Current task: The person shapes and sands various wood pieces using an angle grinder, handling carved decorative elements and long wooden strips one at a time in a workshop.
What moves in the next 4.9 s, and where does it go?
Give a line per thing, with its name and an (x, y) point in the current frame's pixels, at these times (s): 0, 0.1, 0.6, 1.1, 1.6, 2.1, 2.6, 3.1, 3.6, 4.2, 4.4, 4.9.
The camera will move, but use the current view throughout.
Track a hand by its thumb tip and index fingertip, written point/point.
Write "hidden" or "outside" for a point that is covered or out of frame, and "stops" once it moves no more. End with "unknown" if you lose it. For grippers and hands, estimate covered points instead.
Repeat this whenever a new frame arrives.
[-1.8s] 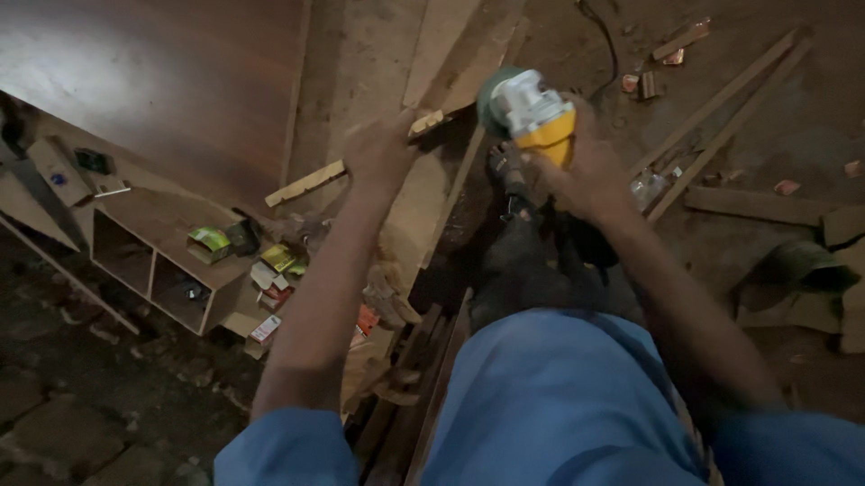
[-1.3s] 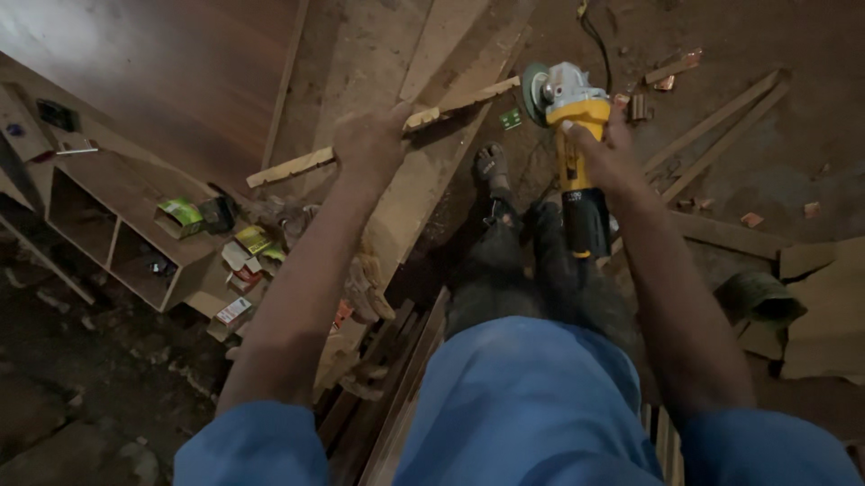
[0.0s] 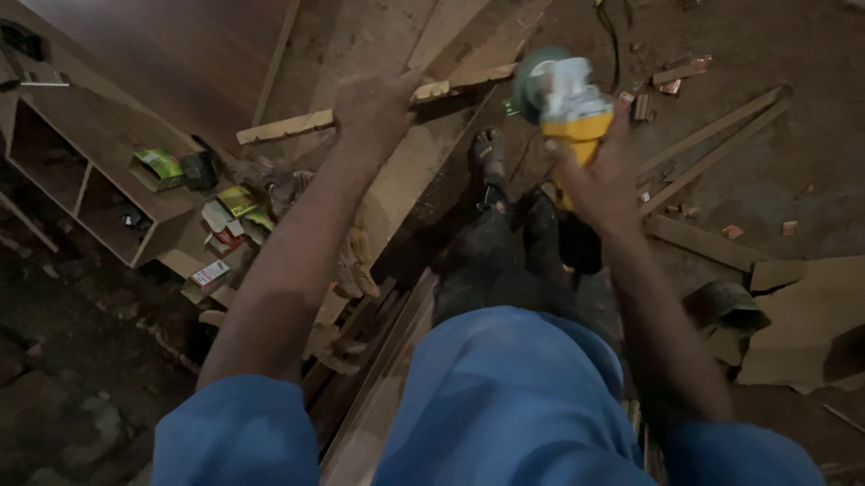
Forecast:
yellow and black angle grinder: (574, 155) (558, 156) (545, 154) (586, 145) (585, 147) (593, 156) (576, 155) (576, 162) (586, 167) (526, 155) (584, 147) (571, 148)
carved wooden decorative piece: (378, 108) (377, 107) (373, 116) (383, 107) (380, 111) (389, 103) (397, 101) (394, 102) (391, 109) stops
right hand: (554, 142)/(602, 96) (531, 151)/(582, 92) (522, 155)/(572, 98) (582, 121)/(588, 104) (584, 128)/(585, 110) (596, 124)/(572, 129) (581, 123)/(555, 137) (579, 129)/(548, 148) (560, 172)/(609, 114) (510, 164)/(554, 99) (563, 130)/(593, 96) (556, 146)/(585, 97)

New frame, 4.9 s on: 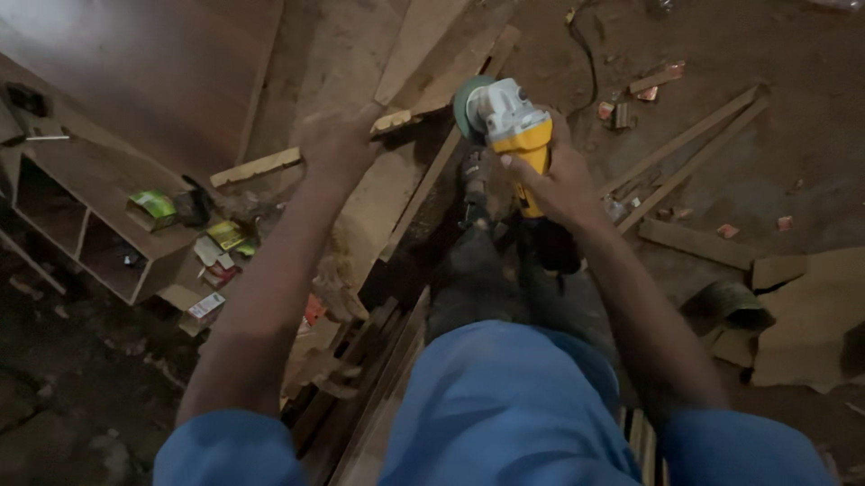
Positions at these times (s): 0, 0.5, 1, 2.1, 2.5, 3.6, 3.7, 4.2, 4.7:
yellow and black angle grinder: (528, 162) (559, 160) (557, 175) (468, 268) (381, 261) (389, 249) (411, 248) (418, 239) (412, 267)
carved wooden decorative piece: (351, 139) (354, 136) (350, 125) (274, 151) (280, 149) (268, 149) (269, 151) (260, 149) (283, 145)
left hand: (381, 140)/(376, 111) (388, 142)/(379, 113) (389, 134)/(380, 107) (340, 154)/(333, 134) (339, 156)/(342, 135) (341, 152)/(338, 131) (339, 154)/(336, 134) (335, 154)/(338, 131) (324, 144)/(328, 121)
right hand: (513, 161)/(538, 112) (552, 137)/(547, 119) (553, 138)/(528, 153) (446, 256)/(497, 204) (353, 261)/(407, 186) (368, 242)/(403, 175) (389, 226)/(427, 175) (403, 224)/(426, 179) (390, 263)/(440, 196)

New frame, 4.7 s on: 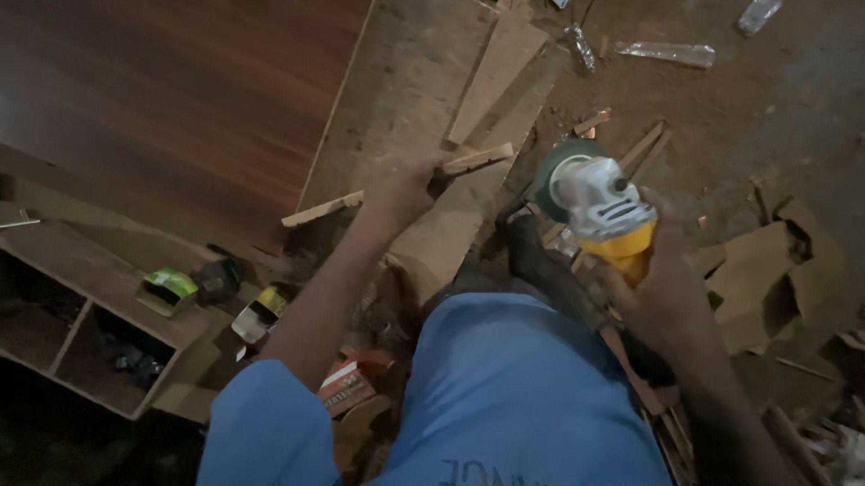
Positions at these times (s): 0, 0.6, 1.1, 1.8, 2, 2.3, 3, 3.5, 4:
yellow and black angle grinder: (626, 261) (512, 272) (477, 268) (570, 243) (547, 242) (555, 234) (587, 214) (596, 210) (659, 256)
left hand: (446, 179)/(451, 157) (419, 180)/(420, 165) (417, 187)/(424, 159) (428, 181)/(427, 152) (428, 177)/(424, 153) (424, 171)/(427, 149) (431, 171)/(429, 145) (426, 170)/(421, 155) (357, 200)/(353, 185)
right hand: (597, 262)/(646, 191) (493, 293)/(526, 204) (466, 289)/(491, 195) (545, 221)/(582, 168) (511, 253)/(568, 173) (526, 227)/(562, 153) (569, 183)/(570, 153) (589, 183)/(585, 174) (660, 232)/(650, 227)

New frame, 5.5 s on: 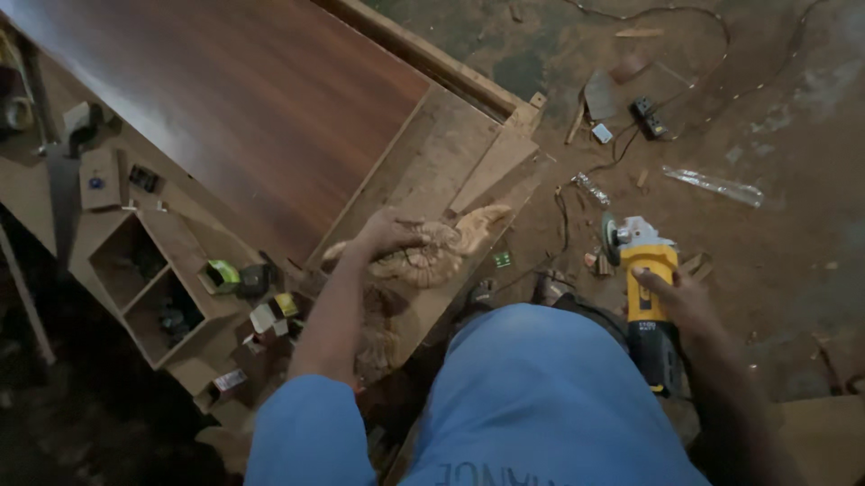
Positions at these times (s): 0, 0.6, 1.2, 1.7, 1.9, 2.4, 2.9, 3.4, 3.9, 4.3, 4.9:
yellow and black angle grinder: (650, 293) (591, 325) (527, 276) (507, 265) (507, 264) (527, 260) (506, 257) (518, 255) (512, 257) (506, 257) (538, 266)
carved wooden decorative piece: (422, 252) (413, 245) (422, 223) stops
left hand: (425, 244)/(423, 226) (421, 276)/(442, 238) (431, 228)/(443, 213) stops
right hand: (638, 273)/(638, 271) (578, 307)/(602, 294) (507, 272)/(548, 249) (490, 264)/(531, 239) (490, 262)/(533, 236) (513, 264)/(558, 236) (488, 254)/(531, 229) (504, 262)/(548, 227) (492, 255)/(537, 227) (490, 256)/(531, 229) (516, 255)/(564, 243)

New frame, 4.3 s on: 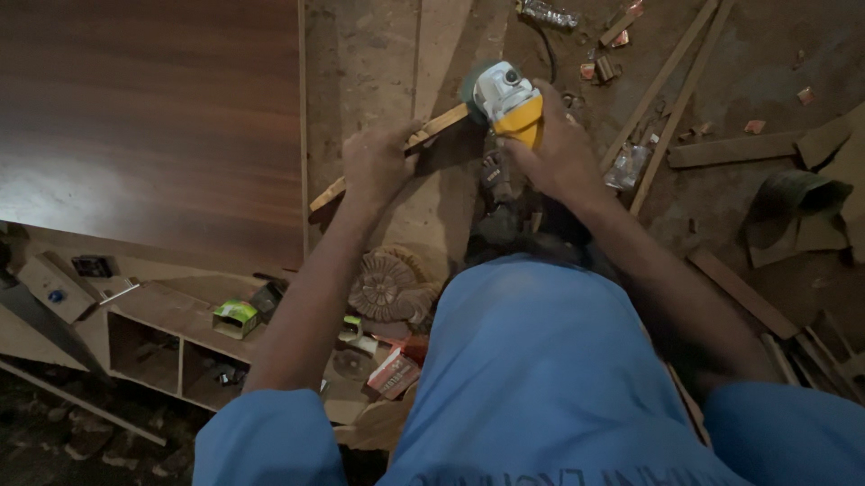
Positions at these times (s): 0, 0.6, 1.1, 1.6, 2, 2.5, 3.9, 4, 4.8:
yellow and black angle grinder: (524, 132) (567, 122) (551, 142) (544, 145) (552, 138) (543, 142) (485, 160) (480, 157) (513, 140)
carved wooden decorative piece: (403, 146) (405, 145) (399, 137) (402, 138) (405, 134) (405, 133) (391, 158) stops
left hand: (414, 151)/(421, 120) (416, 153)/(421, 123) (416, 141)/(415, 116) (424, 139)/(421, 113) (424, 137)/(423, 115) (423, 139)/(422, 113) (419, 130)/(424, 125) stops
right hand: (504, 141)/(540, 79) (534, 123)/(588, 73) (565, 103)/(530, 122) (553, 106)/(518, 130) (568, 99)/(523, 123) (550, 107)/(516, 133) (470, 176)/(483, 92) (468, 171)/(479, 96) (485, 144)/(507, 72)

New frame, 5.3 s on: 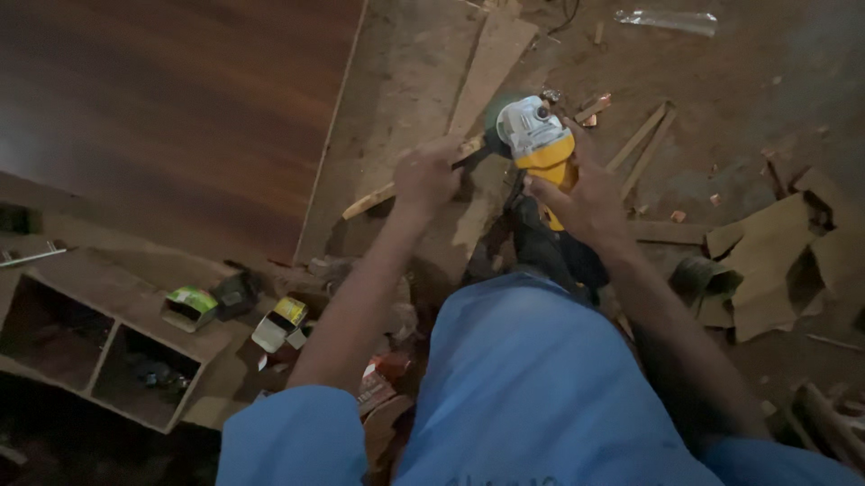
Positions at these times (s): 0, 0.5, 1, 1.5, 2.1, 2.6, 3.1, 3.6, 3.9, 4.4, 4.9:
yellow and black angle grinder: (550, 175) (563, 172) (567, 164) (565, 172) (568, 161) (613, 199) (637, 220) (626, 213) (588, 204) (562, 185) (572, 178)
carved wooden decorative piece: (426, 173) (433, 166) (438, 164) (438, 163) (439, 164) (448, 142) (436, 145) (451, 157) stops
left hand: (461, 156)/(462, 145) (458, 155)/(463, 142) (461, 158)/(461, 143) (464, 159)/(466, 140) (463, 160)/(464, 139) (451, 138)/(434, 108) (446, 135)/(437, 107) (460, 170)/(455, 140) (460, 165)/(467, 141) stops
right hand: (528, 181)/(563, 116) (543, 171)/(564, 125) (545, 166)/(587, 107) (545, 167)/(578, 111) (544, 162)/(587, 103) (596, 188)/(619, 167) (630, 206)/(650, 186) (613, 200)/(643, 168) (564, 204)/(603, 151) (544, 191)/(579, 134) (552, 181)/(591, 131)

